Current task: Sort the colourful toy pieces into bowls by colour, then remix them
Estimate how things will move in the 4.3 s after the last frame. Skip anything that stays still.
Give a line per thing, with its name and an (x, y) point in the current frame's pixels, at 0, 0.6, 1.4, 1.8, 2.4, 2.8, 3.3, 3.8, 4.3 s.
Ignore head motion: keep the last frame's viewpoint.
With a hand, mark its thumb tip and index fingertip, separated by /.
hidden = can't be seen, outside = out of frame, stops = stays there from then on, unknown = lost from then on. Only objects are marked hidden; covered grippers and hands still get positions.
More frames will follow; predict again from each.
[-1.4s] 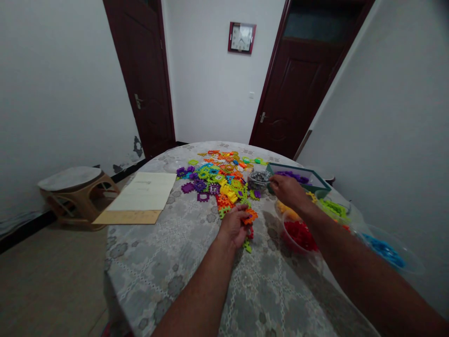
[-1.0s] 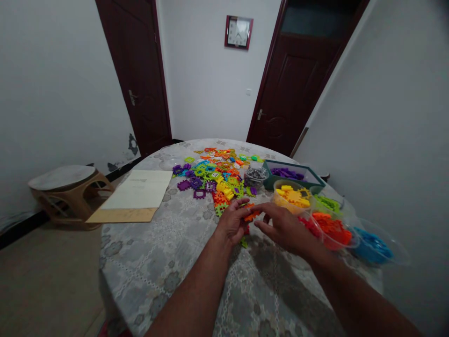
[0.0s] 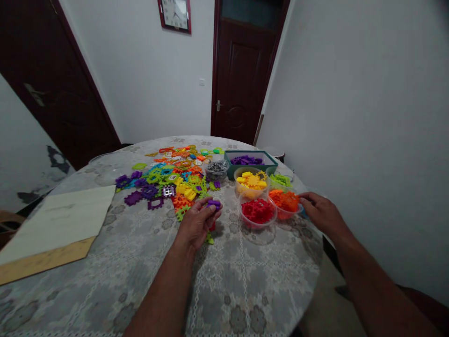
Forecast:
left hand: (216, 207)/(211, 199) (219, 207)/(218, 203) (181, 199)/(183, 205) unknown
right hand: (302, 199)/(297, 198) (247, 215)/(239, 206) (246, 156)/(246, 153) (201, 254)/(203, 221) (201, 200)/(212, 187) (204, 188)/(211, 185) (198, 194)/(198, 189) (200, 195)/(197, 197) (211, 195)/(206, 200)

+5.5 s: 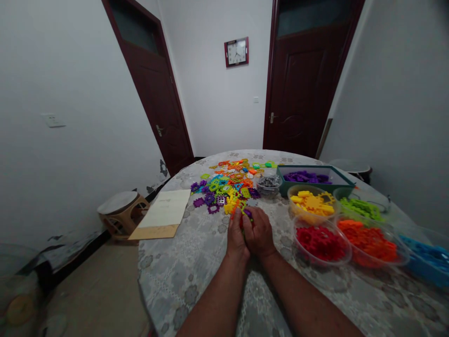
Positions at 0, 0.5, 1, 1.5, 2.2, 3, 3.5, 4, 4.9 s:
lime green toy gear: hidden hidden (235, 224) (235, 223) (326, 200) hidden hidden hidden hidden
orange toothed plate: hidden hidden hidden hidden (243, 215) (258, 226) (256, 225) (262, 232) (290, 236)
lime green toothed plate: hidden hidden hidden hidden (239, 218) (252, 229) (251, 229) (254, 231) (260, 234)
purple toy connector: (248, 213) (242, 221) hidden hidden hidden (250, 223) hidden hidden (258, 226)
right hand: (246, 216)/(243, 211) (247, 218)/(243, 208) (247, 216)/(244, 215) (240, 216)/(239, 219) (339, 207)/(334, 200) (337, 260)/(325, 238) unknown

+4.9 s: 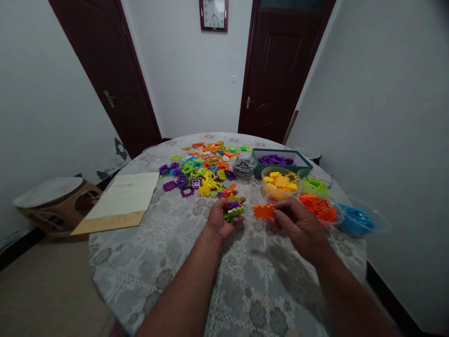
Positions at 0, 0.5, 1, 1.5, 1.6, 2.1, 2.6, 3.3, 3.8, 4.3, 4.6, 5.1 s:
lime green toothed plate: (235, 213) (238, 214) (241, 216) (270, 200) (291, 184) hidden hidden hidden hidden hidden hidden hidden
yellow-green solid gear: hidden hidden (240, 202) (241, 206) (240, 206) (253, 216) (258, 225) (254, 220) (263, 238) (259, 231) (260, 231) (262, 239)
purple toy connector: (234, 206) (236, 207) (239, 209) (241, 216) (240, 217) (247, 228) (250, 237) (248, 233) (252, 246) (251, 243) (251, 242) (252, 249)
lime green toy gear: hidden hidden hidden (233, 224) (233, 224) (237, 229) (237, 231) (237, 233) (238, 236) (240, 240) hidden hidden
orange toothed piece: hidden hidden hidden (238, 191) (239, 191) (257, 201) (267, 209) (310, 200) hidden hidden hidden hidden
orange toothed plate: hidden hidden hidden hidden hidden (248, 205) (253, 213) (250, 209) (258, 223) (317, 201) (312, 202) hidden
left hand: (233, 202)/(236, 193) (236, 203)/(238, 193) (239, 204)/(243, 200) (239, 204)/(244, 196) (240, 204)/(245, 196) (251, 217)/(259, 208) (256, 225)/(267, 219) (251, 222)/(264, 210) (258, 240)/(270, 239) (256, 235)/(274, 225) (256, 235)/(272, 224) (259, 243)/(271, 246)
right hand: (277, 210)/(275, 209) (332, 202)/(329, 198) (259, 219)/(249, 211) (281, 200)/(277, 199) (299, 187)/(296, 186) (303, 188)/(297, 185) (278, 208)/(272, 205) (323, 191)/(312, 185) (270, 226)/(260, 216) (328, 200)/(325, 195) (320, 203)/(318, 203) (271, 221)/(263, 212)

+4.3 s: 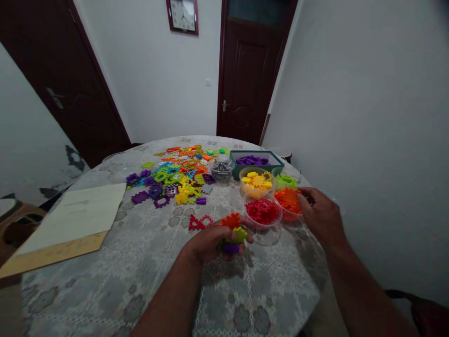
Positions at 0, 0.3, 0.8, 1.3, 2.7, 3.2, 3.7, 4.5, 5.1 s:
yellow-green solid gear: (239, 235) (239, 235) (242, 243) (240, 227) (248, 205) hidden hidden hidden hidden
purple toy connector: (232, 248) (231, 248) (232, 255) (230, 241) (224, 225) (223, 219) (222, 222) (256, 163) hidden
lime green toy gear: (220, 247) hidden hidden hidden (217, 230) (216, 226) (216, 225) (215, 217) (226, 213)
red-orange toy gear: (232, 221) (233, 221) (236, 228) (293, 180) (289, 190) stops
left hand: (235, 239)/(253, 226) (236, 239)/(251, 226) (239, 247)/(251, 247) (240, 227)/(248, 226) (224, 220)/(232, 208) (223, 217)/(227, 204) (218, 213)/(226, 205) (215, 200)/(220, 206) (224, 209)/(221, 204)
right hand: (297, 195)/(295, 191) (292, 199)/(290, 199) (249, 223)/(241, 215) (298, 183)/(296, 179) (254, 202)/(250, 201) (289, 170)/(287, 168) (230, 227)/(219, 218) (256, 167)/(254, 165) (230, 212)/(227, 206)

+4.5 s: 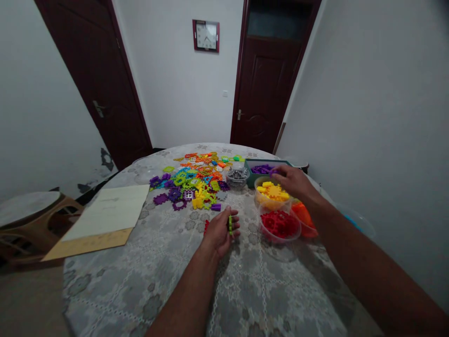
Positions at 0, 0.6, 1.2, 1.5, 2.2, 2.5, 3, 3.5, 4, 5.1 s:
lime green toy gear: (231, 224) (243, 221) (291, 190) hidden hidden hidden hidden hidden hidden hidden
left hand: (231, 207)/(236, 213) (241, 217)/(237, 212) (235, 211)/(229, 208) (229, 210)/(225, 209) (184, 196)/(177, 191) (185, 189)/(182, 182) (196, 171)/(188, 166) (199, 176)/(192, 174) (204, 187)/(197, 184) (218, 215)/(215, 200)
right hand: (273, 177)/(271, 174) (247, 221)/(243, 214) (300, 191)/(297, 185) (313, 181)/(312, 174) (212, 235)/(217, 214) (213, 235)/(215, 217) (212, 236)/(214, 215) (213, 237)/(216, 212) (213, 233)/(216, 213) (227, 240)/(221, 225)

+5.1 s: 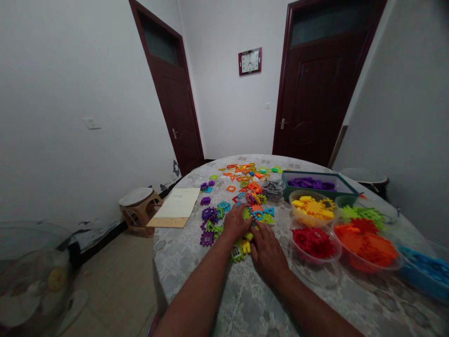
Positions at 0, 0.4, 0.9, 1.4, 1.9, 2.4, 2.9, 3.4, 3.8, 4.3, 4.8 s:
blue toothed frame piece: hidden hidden (237, 217) (243, 222) (245, 222) (262, 218) (437, 243) hidden hidden hidden hidden
blue toothed frame piece: hidden hidden hidden (243, 200) (243, 203) (243, 205) (250, 221) (253, 224) (263, 228) (430, 245) (422, 260)
bunch of green and blue gears: (246, 214) (243, 210) (228, 202) (237, 207) (238, 209) (240, 220) (247, 225) (250, 226) stops
left hand: (250, 218)/(248, 205) (245, 215)/(245, 202) (235, 201)/(229, 193) (240, 205)/(236, 201) (245, 208)/(237, 204) (243, 207)/(240, 200) (252, 215)/(252, 205) (256, 217)/(256, 207) (259, 220)/(259, 209) stops
right hand: (256, 243)/(251, 228) (259, 242)/(255, 228) (262, 240)/(259, 225) (259, 241)/(253, 223) (252, 242)/(247, 229) (277, 229)/(270, 223) outside/(448, 249) (317, 243)/(313, 228) (271, 240)/(265, 229) (425, 254)/(425, 243) outside/(438, 253)

